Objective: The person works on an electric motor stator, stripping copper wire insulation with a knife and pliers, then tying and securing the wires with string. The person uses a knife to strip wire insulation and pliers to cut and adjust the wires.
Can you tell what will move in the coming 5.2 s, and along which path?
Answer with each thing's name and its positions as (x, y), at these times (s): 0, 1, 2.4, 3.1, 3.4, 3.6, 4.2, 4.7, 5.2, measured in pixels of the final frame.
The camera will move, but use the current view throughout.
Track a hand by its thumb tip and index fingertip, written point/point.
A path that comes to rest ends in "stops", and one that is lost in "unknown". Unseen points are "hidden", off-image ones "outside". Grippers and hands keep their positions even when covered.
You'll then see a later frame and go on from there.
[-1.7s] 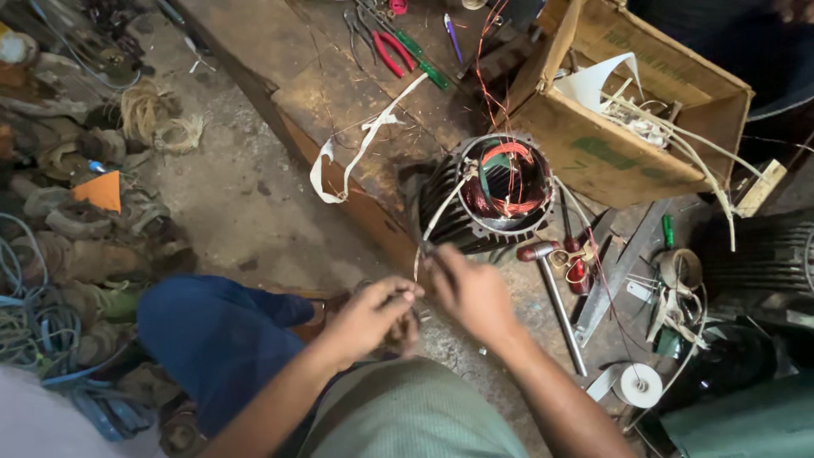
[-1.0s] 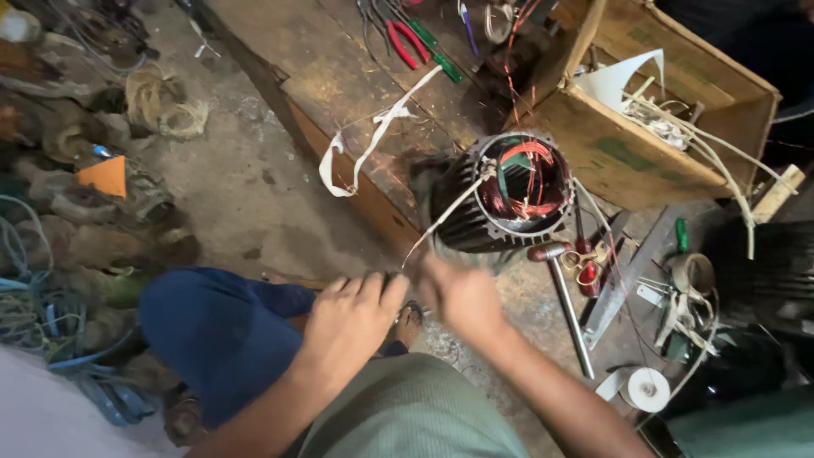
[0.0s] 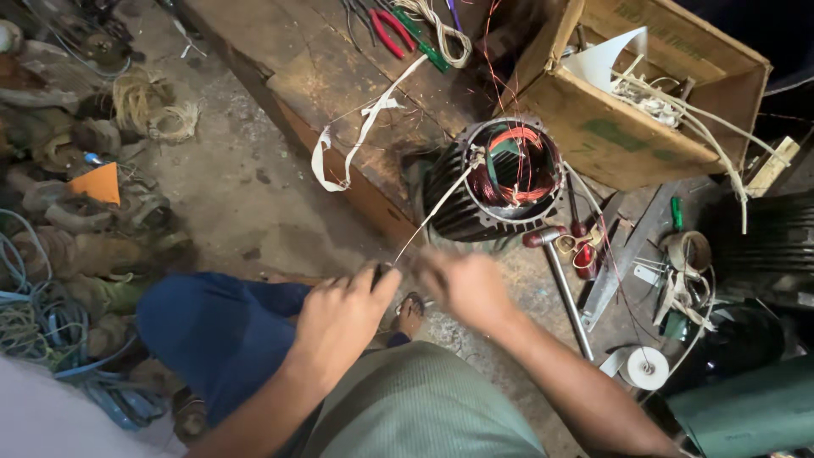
dark flat knife blade: (470, 236) (485, 269) hidden (426, 238) (441, 227) (451, 219) (431, 233) (454, 214) (429, 215)
left hand: (376, 291)/(385, 278) (441, 269)/(448, 238) (408, 285)/(407, 280) (372, 294)/(388, 266) (386, 288)/(390, 274) (387, 285)/(395, 267) (377, 288)/(383, 276) (386, 287)/(395, 266) (377, 289)/(386, 272)
right hand: (421, 273)/(422, 262) (479, 282)/(479, 288) (424, 286)/(425, 272) (433, 263)/(435, 251) (418, 280)/(424, 262) (444, 250)/(456, 250) (432, 264)/(441, 254) (449, 246)/(462, 247) (431, 247)/(442, 246)

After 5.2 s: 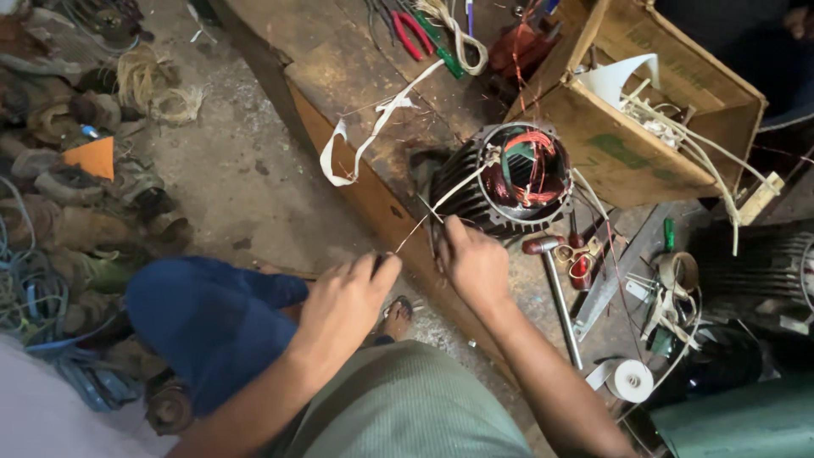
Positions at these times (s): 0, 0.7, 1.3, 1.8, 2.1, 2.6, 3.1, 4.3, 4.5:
dark flat knife blade: (434, 214) (409, 255) (405, 255) (402, 256) (400, 256) (467, 207) (431, 214) (396, 251) (429, 229)
left hand: (378, 281)/(388, 264) (372, 272)/(388, 252) (382, 285)/(384, 279) (368, 284)/(390, 266) (370, 280)/(388, 259) (385, 275)/(394, 262) (372, 277)/(382, 263) (394, 254)/(397, 266) (388, 256)/(393, 268)
right hand: (433, 245)/(444, 245) (431, 270)/(440, 262) (426, 270)/(429, 262) (436, 271)/(440, 267) (424, 276)/(426, 260) (461, 241)/(472, 240) (429, 245)/(441, 246) (417, 270)/(425, 259) (422, 251)/(434, 250)

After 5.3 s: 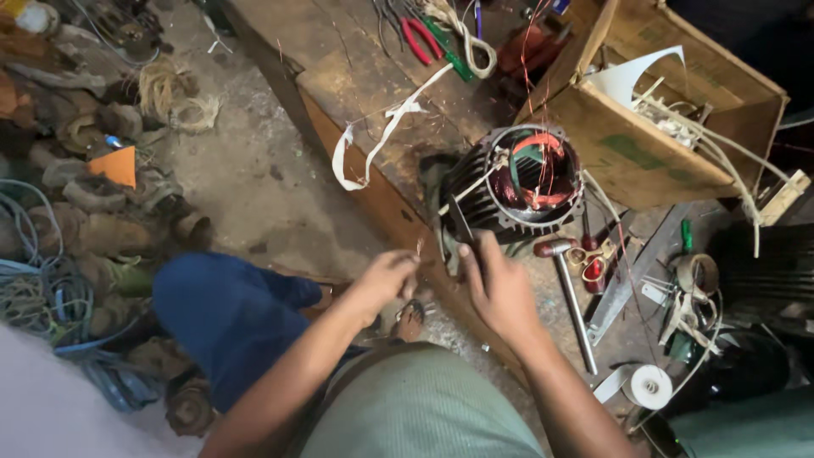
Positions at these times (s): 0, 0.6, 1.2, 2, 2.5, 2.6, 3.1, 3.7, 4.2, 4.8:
dark flat knife blade: (460, 224) (411, 258) (509, 269) (535, 278) (626, 173) (628, 155) (597, 108) (630, 146) (595, 286) (545, 328)
left hand: (422, 262)/(425, 261) (392, 284)/(395, 275) (318, 279)/(332, 274) (355, 319)/(359, 318) (474, 255)/(446, 188) (483, 256)/(450, 187) (502, 247)/(458, 185) (492, 179)/(470, 148) (485, 151)/(505, 142) (465, 266)/(461, 260)
right hand: (462, 251)/(472, 248) (434, 276)/(441, 252) (507, 287)/(504, 295) (529, 293)/(519, 286) (611, 186)/(591, 175) (611, 166)/(589, 163) (591, 121)/(578, 108) (614, 153)/(596, 151) (560, 279)/(547, 272) (520, 329)/(508, 322)

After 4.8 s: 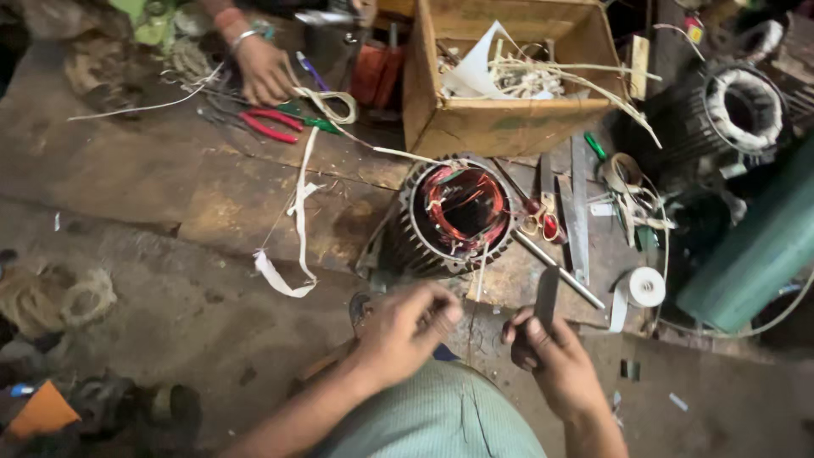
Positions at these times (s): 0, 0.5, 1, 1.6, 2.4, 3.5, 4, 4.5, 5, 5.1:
dark flat knife blade: (546, 300) (494, 305) (478, 290) (531, 219) hidden (540, 174) stops
looped bundle of white wire: (320, 102) (320, 102) (320, 102) (320, 102) (320, 102) (328, 148) (283, 155) (297, 162) (311, 168) (309, 166)
silver micrometer: (324, 18) (324, 18) (324, 18) (274, 103) (245, 153) (318, 151) (288, 149) stops
left hand: (457, 313)/(448, 306) (477, 312)/(463, 306) (465, 299)/(453, 292) (381, 258)/(377, 259) (293, 188)/(271, 170) (348, 118)/(363, 142) (318, 185)/(310, 178) (332, 216)/(327, 202) (338, 218)/(340, 206) (338, 216)/(340, 205)
right hand: (530, 320)/(515, 318) (476, 336)/(471, 334) (469, 318)/(461, 306) (556, 216)/(571, 189) (338, 228)/(342, 212) (403, 191)/(398, 199) (381, 191)/(376, 191) (389, 190)/(389, 182) (392, 187)/(388, 183) (395, 186)/(393, 184)

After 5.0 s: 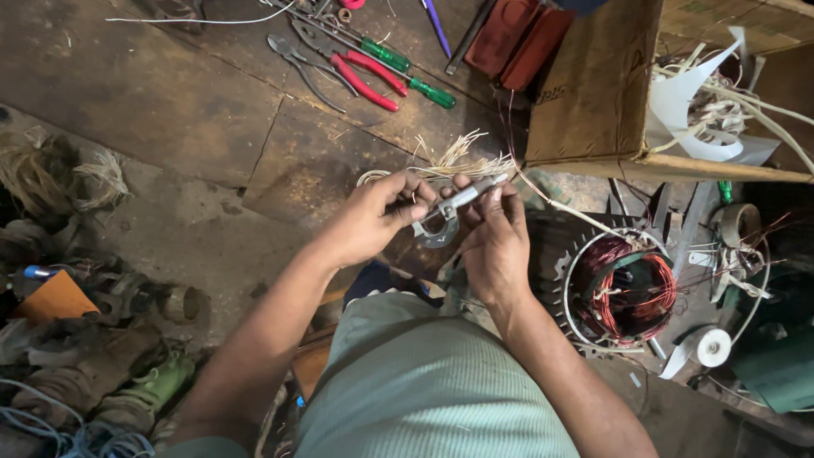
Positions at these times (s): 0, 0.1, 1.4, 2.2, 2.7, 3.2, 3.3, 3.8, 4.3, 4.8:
dark flat knife blade: (659, 209) (659, 209) (659, 209) (659, 209) (659, 209) (659, 209) (659, 209) (659, 209) (659, 209) (634, 220)
looped bundle of white wire: (426, 172) (426, 170) (424, 172) (406, 140) (392, 144) (386, 150) stops
silver micrometer: (448, 210) (447, 210) (446, 215) (444, 197) (455, 198) (475, 81) (479, 57) (530, 32) (629, 117) (629, 117)
left hand: (424, 214)/(427, 198) (426, 213)/(429, 198) (422, 219)/(424, 203) (408, 174)/(411, 142) (406, 167)/(390, 108) (440, 117)/(439, 99) (454, 84)/(450, 70) (488, 40)/(459, 41) (411, 165)/(409, 150) (479, 321)/(476, 304)
right hand: (495, 192)/(488, 182) (499, 192)/(492, 183) (518, 189)/(490, 176) (492, 191)/(495, 163) (497, 190)/(503, 163) (458, 256)/(461, 205) (443, 340)/(434, 311) outside (607, 268)/(625, 251) (606, 238)/(613, 234)

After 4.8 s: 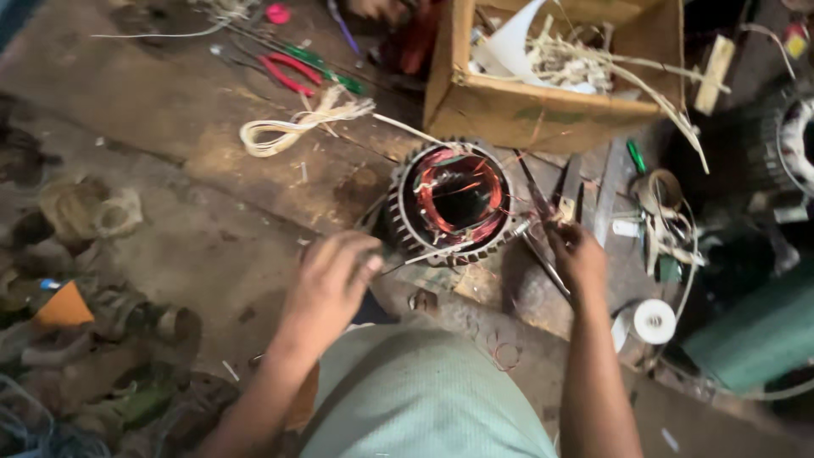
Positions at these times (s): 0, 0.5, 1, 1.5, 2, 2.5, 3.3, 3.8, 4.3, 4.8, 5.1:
dark flat knife blade: (567, 204) (645, 294) (469, 288) (461, 291) (473, 308) (468, 311) (490, 316) (475, 349) (456, 325) (409, 309) (409, 313)
left hand: (372, 264)/(370, 247) (402, 305)/(393, 296) (428, 327)/(413, 320) (432, 337)/(417, 317) (412, 336)/(412, 324) (400, 333)/(404, 317) (426, 328)/(413, 312) (476, 239)/(491, 242) (424, 297)/(424, 298) (392, 343)/(399, 326) (393, 350)/(399, 332)
right hand: (547, 227)/(559, 226) (600, 315)/(613, 292) (438, 311)/(429, 304) (436, 308)/(437, 306) (435, 318)/(434, 318) (423, 326)/(424, 319) (451, 316)/(445, 311) (449, 343)/(443, 351) (450, 335)/(456, 317) (438, 320)/(443, 307) (436, 325)/(440, 313)

